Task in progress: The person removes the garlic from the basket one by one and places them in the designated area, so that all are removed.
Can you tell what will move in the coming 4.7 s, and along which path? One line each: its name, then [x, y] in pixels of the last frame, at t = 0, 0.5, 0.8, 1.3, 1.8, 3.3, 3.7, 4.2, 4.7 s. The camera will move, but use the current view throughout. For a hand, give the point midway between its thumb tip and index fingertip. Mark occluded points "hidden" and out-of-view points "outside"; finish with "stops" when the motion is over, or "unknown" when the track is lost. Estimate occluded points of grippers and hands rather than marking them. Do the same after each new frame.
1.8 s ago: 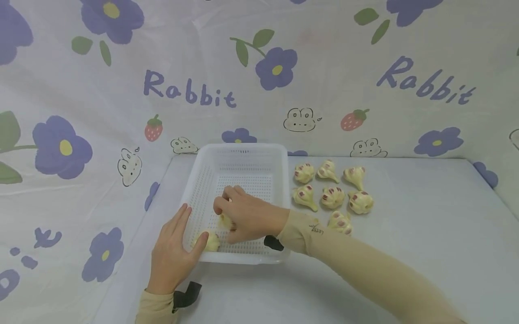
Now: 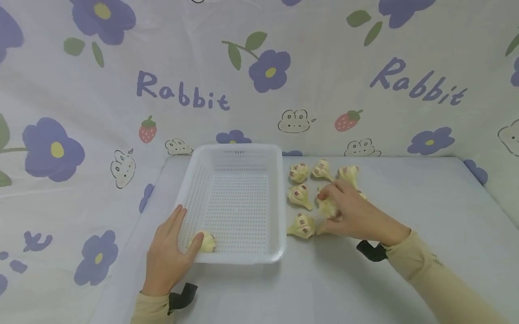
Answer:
garlic bulb with purple spots: [328, 208] [352, 208] [360, 209] [361, 217] [359, 223] [359, 223] hidden hidden hidden
right hand: [323, 208] [345, 207] [353, 208] [352, 214] [350, 218] [350, 214] [331, 204] [308, 199] [279, 203]

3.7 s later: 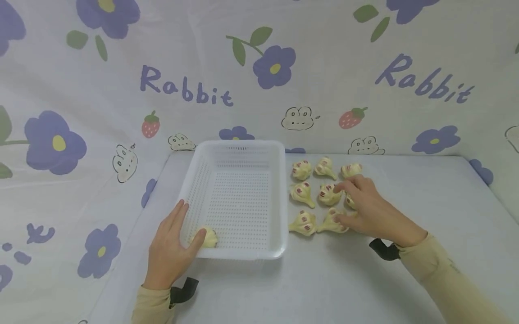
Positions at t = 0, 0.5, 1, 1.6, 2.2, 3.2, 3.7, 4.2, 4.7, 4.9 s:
right hand: [334, 201] [310, 195] [281, 199] [249, 207] [223, 221] [206, 234] [207, 235] [208, 234] stops

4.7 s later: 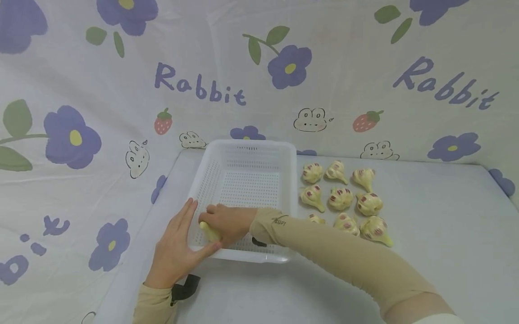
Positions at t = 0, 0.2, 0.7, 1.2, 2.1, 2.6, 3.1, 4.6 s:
garlic bulb with purple spots: [211, 232] [212, 230] [213, 225] [225, 216] [247, 210] [264, 210] [291, 212] [331, 227]
right hand: [217, 231] [218, 229] [222, 223] [234, 214] [251, 209] [267, 209] [289, 210] [323, 222]

